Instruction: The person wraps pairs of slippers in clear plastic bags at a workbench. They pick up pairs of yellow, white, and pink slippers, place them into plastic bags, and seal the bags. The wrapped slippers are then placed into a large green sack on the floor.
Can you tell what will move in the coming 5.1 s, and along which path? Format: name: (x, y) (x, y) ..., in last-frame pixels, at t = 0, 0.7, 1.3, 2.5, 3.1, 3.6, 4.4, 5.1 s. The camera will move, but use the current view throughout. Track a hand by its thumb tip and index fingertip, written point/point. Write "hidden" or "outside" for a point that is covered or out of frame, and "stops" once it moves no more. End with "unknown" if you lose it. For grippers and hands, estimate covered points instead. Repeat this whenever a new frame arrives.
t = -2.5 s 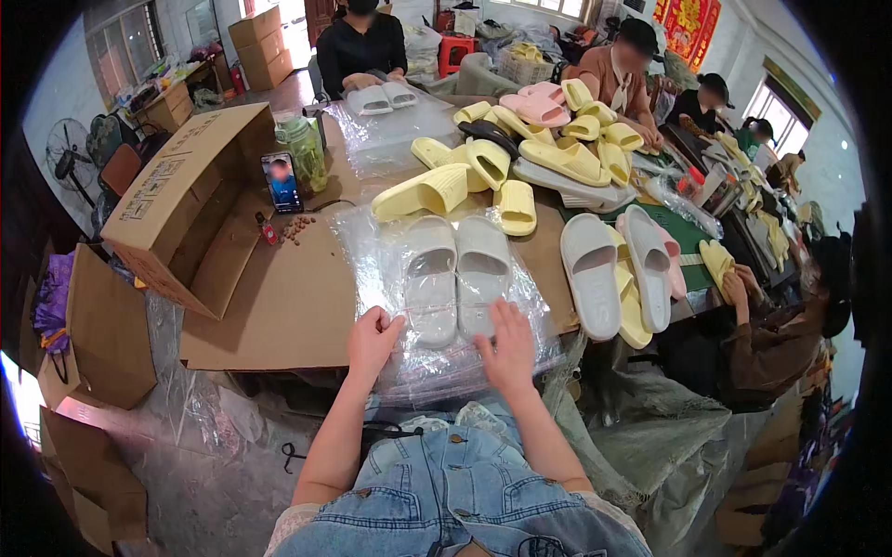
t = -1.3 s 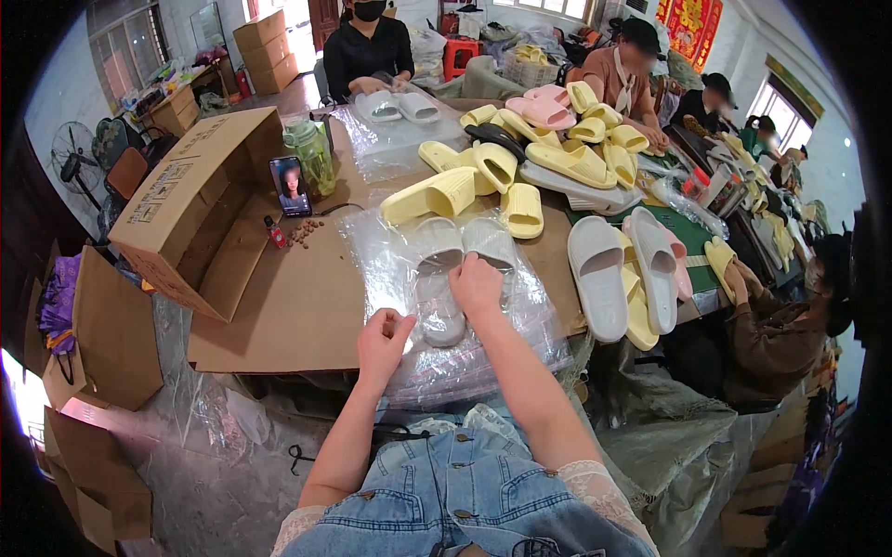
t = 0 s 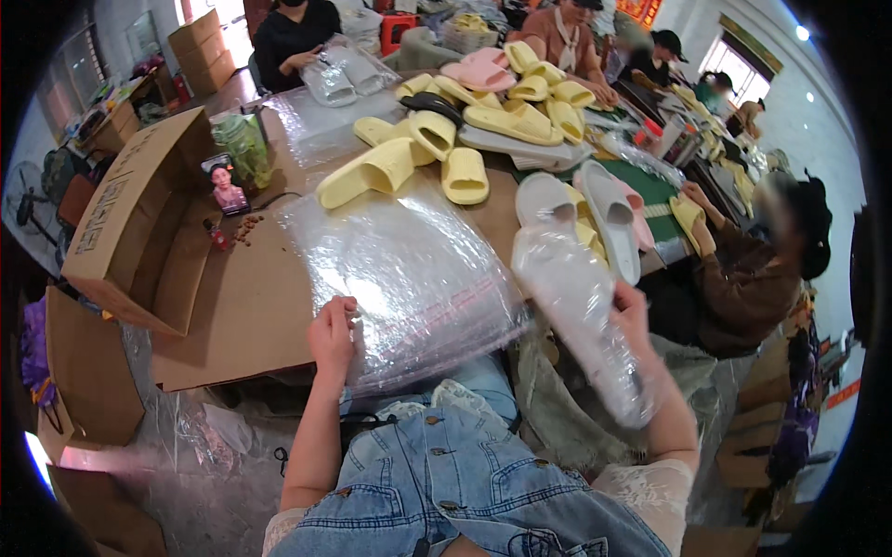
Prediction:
pair of grey slippers in a clear bag: (583, 320) (591, 379) (567, 360) hidden hidden hidden hidden hidden
pair of light grey slippers: (574, 216) (574, 216) (574, 216) (429, 280) (451, 285) (527, 310) (498, 323) (503, 317)
left hand: (335, 299)/(351, 309) (333, 300)/(347, 308) (340, 304)/(348, 304) (353, 303)/(352, 303) (370, 312)/(357, 305) (383, 312)/(380, 294) (273, 349)/(275, 311) (391, 311)/(391, 288)
right hand: (594, 301)/(589, 292) (610, 356)/(613, 356) (563, 219)/(591, 206) (421, 270)/(445, 259) (460, 266)/(469, 269) (540, 292)/(536, 295) (512, 312)/(509, 306) (516, 305)/(516, 297)

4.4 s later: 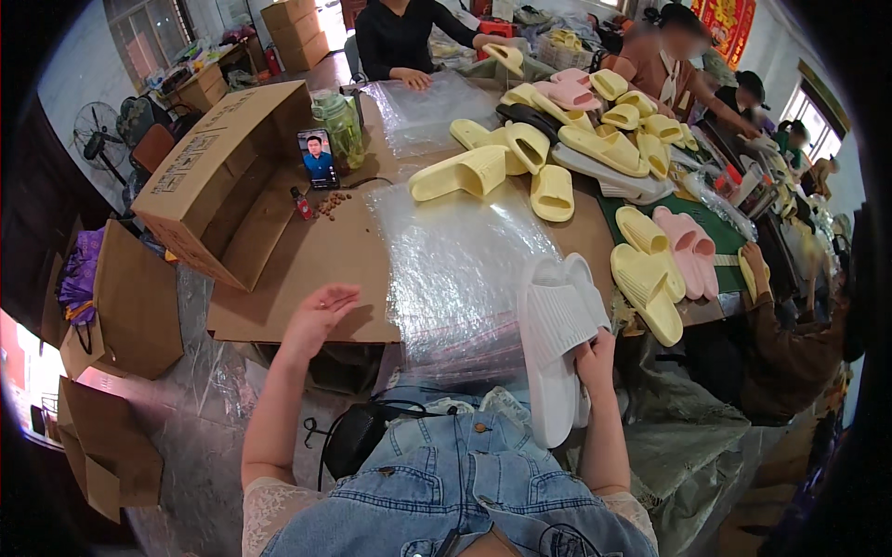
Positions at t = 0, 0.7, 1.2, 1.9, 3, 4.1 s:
pair of light grey slippers: (560, 343) (567, 338) (540, 348) (494, 351) (502, 320) (506, 275)
clear plastic bag: (457, 276) (457, 276) (457, 276) (475, 259) (479, 262) (497, 275)
left hand: (339, 320)/(349, 285) (465, 309)/(470, 287) (460, 299)/(459, 292) (475, 270)/(474, 259) (503, 296)/(508, 288) (519, 366)/(528, 360)
right hand: (576, 335)/(574, 329) (582, 329)/(583, 321) (560, 350)/(561, 341) (502, 344)/(514, 340) (499, 308)/(510, 310) (503, 271)/(513, 276)

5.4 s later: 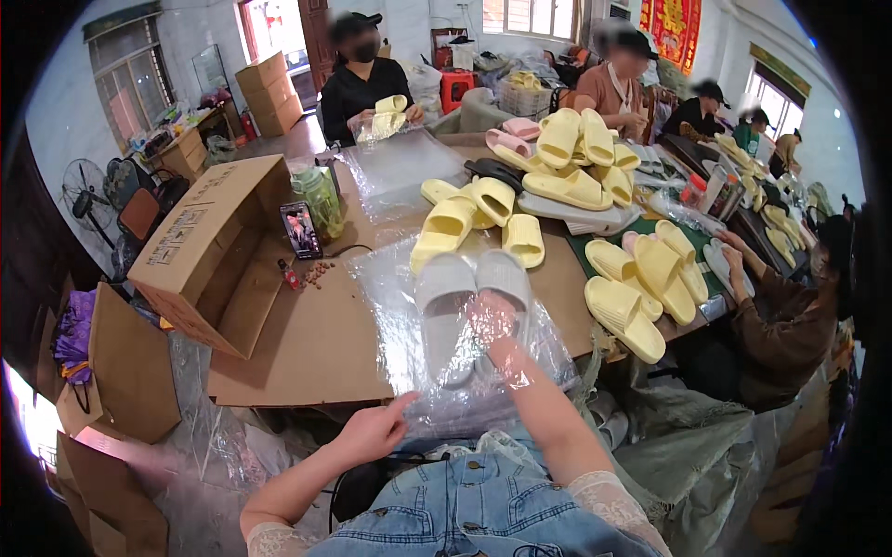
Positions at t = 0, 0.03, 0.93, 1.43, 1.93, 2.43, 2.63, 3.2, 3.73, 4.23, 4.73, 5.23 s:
pair of light grey slippers: (472, 315) (477, 314) (478, 310) (478, 310) (478, 310) (478, 310) (478, 310) (478, 310) (478, 310) (478, 310) (477, 306) (524, 359)
clear plastic bag: (471, 331) (475, 329) (473, 335) (473, 329) (476, 317) (476, 312) (476, 312) (476, 312) (476, 312) (476, 312) (476, 311) (524, 365)
left hand: (408, 428)/(415, 393) (410, 428)/(419, 394) (409, 414)/(404, 410) (408, 385)/(405, 388) (425, 358)/(416, 370) (423, 361)/(420, 369) (426, 362)/(423, 370) (426, 362)/(423, 370) (427, 361)/(421, 371) (434, 361)/(422, 369) (447, 363)/(426, 339) (436, 356)/(426, 339)
right hand: (464, 303)/(484, 303) (464, 305)/(485, 304) (541, 409)/(536, 397) (547, 366)/(545, 368) (533, 339)/(541, 322) (458, 383)/(466, 344) (508, 374)/(522, 339) (437, 393)/(439, 354) (488, 364)/(504, 338) (464, 306)/(493, 302) (471, 297)/(482, 297) (531, 365)/(540, 362)

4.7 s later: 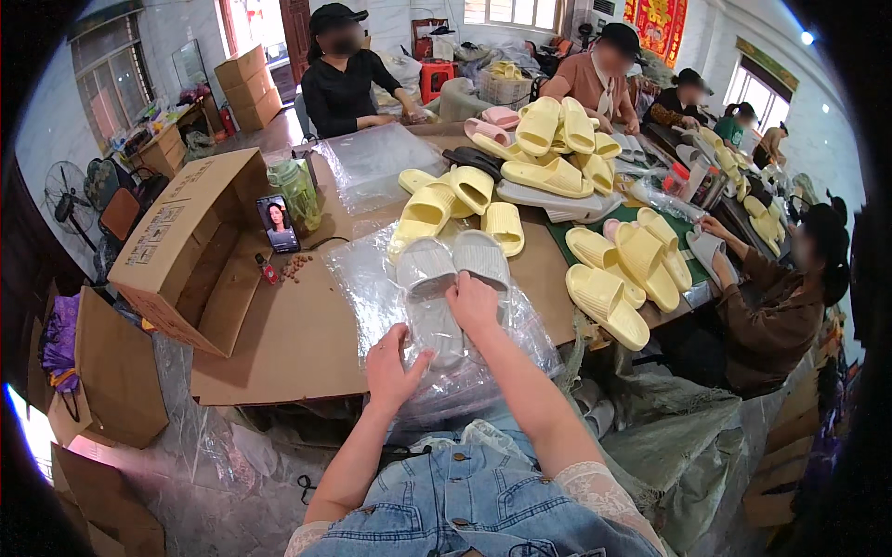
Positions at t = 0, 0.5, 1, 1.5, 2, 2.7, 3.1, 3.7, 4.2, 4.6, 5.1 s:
pair of light grey slippers: (456, 295) (506, 348) (627, 434) (603, 421) hidden hidden hidden hidden hidden hidden hidden
clear plastic bag: (456, 301) (506, 354) (625, 441) (598, 426) hidden hidden hidden hidden hidden hidden hidden
pair of yellow slippers: (605, 290) (605, 290) (605, 290) (605, 290) (605, 290) (583, 272) (569, 301) (545, 372) (519, 399) (517, 379) (461, 349)
left hand: (428, 354)/(406, 330) (417, 347)/(406, 330) (406, 344)/(400, 328) (404, 346)/(398, 331) (414, 349)/(403, 331) (429, 356)/(411, 335) (441, 373)/(426, 342) (433, 356)/(432, 347) (434, 349)/(431, 345) (436, 354)/(435, 349) (446, 374)/(445, 367)
right hand: (451, 286)/(462, 286) (514, 354)/(523, 351) (627, 428)/(622, 424) (608, 408)/(615, 410) (652, 328)/(657, 320) (582, 260)/(594, 260) (581, 294)/(577, 288) (560, 360)/(556, 348) (536, 392)/(530, 375) (516, 376)/(531, 376) (460, 341)/(475, 346)

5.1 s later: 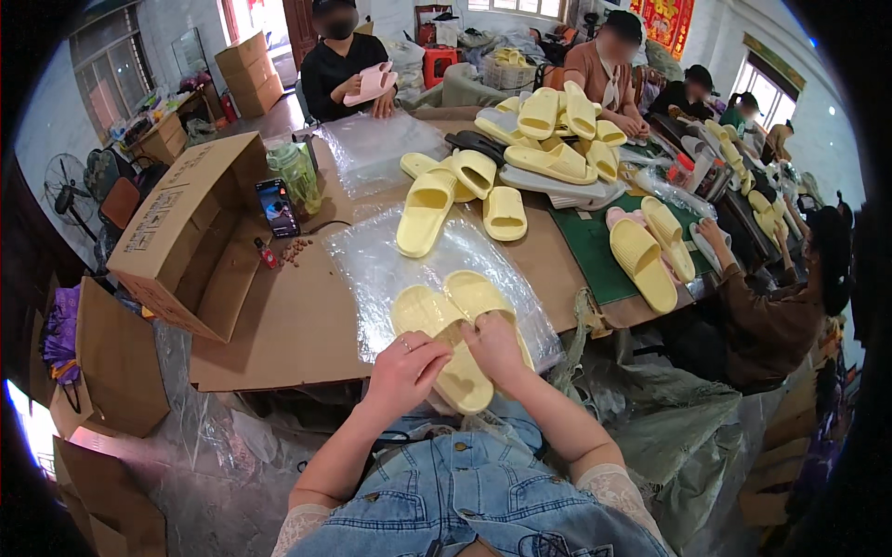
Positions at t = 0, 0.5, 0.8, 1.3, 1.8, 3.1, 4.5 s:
pair of yellow slippers: (461, 334) (456, 316) (483, 304) (452, 286) stops
clear plastic bag: (443, 299) (449, 302) (479, 308) (451, 308) (450, 303) (453, 309) (450, 288)
left hand: (445, 360)/(444, 352) (466, 395)/(472, 388) (469, 391)/(474, 387) (429, 365)/(430, 359) (428, 405)/(420, 345) (394, 393)/(394, 389) (404, 332)/(391, 317)
right hand: (460, 326)/(475, 331) (461, 311)/(474, 317) (485, 303)/(498, 312) (450, 266)/(462, 273) (461, 331)/(470, 303) (544, 360)/(539, 361) (434, 345)/(443, 309)

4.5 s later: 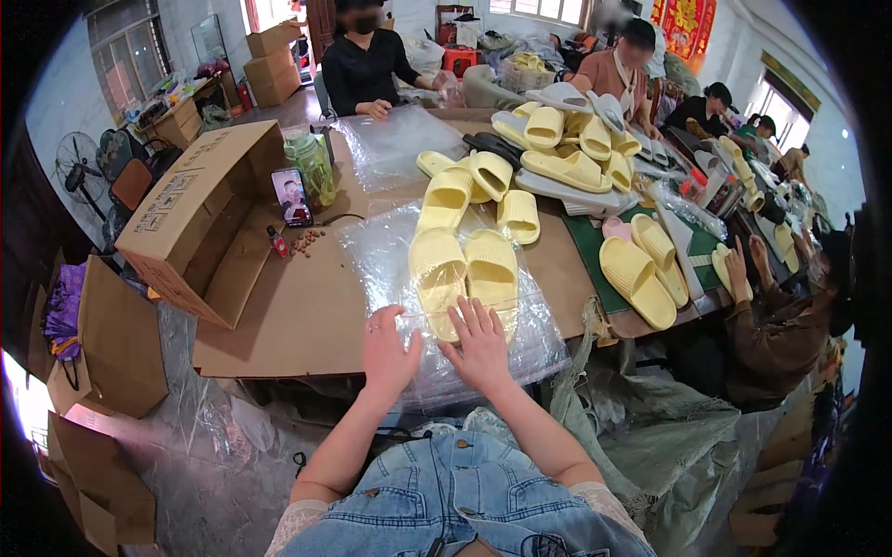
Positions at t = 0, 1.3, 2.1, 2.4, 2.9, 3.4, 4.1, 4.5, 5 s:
pair of yellow slippers: (464, 283) (464, 283) (464, 283) (464, 283) (464, 283) (464, 283) (463, 281) (507, 318) (620, 417)
clear plastic bag: (461, 287) (464, 287) (464, 287) (464, 287) (464, 287) (464, 287) (464, 287) (510, 322) (622, 424)
left hand: (413, 328)/(400, 313) (440, 343)/(414, 303) (443, 342)/(414, 302) (444, 342)/(414, 303) (442, 343)/(415, 303) (445, 343)/(416, 303) (444, 346)/(413, 304) (448, 352)/(406, 303) (436, 346)/(407, 304)
right hand: (441, 344)/(453, 308) (420, 348)/(433, 308) (453, 335)/(468, 299) (480, 335)/(497, 300) (436, 352)/(448, 314) (488, 327)/(507, 300) (459, 274)/(474, 276) (515, 315)/(526, 317) (638, 408)/(640, 412)

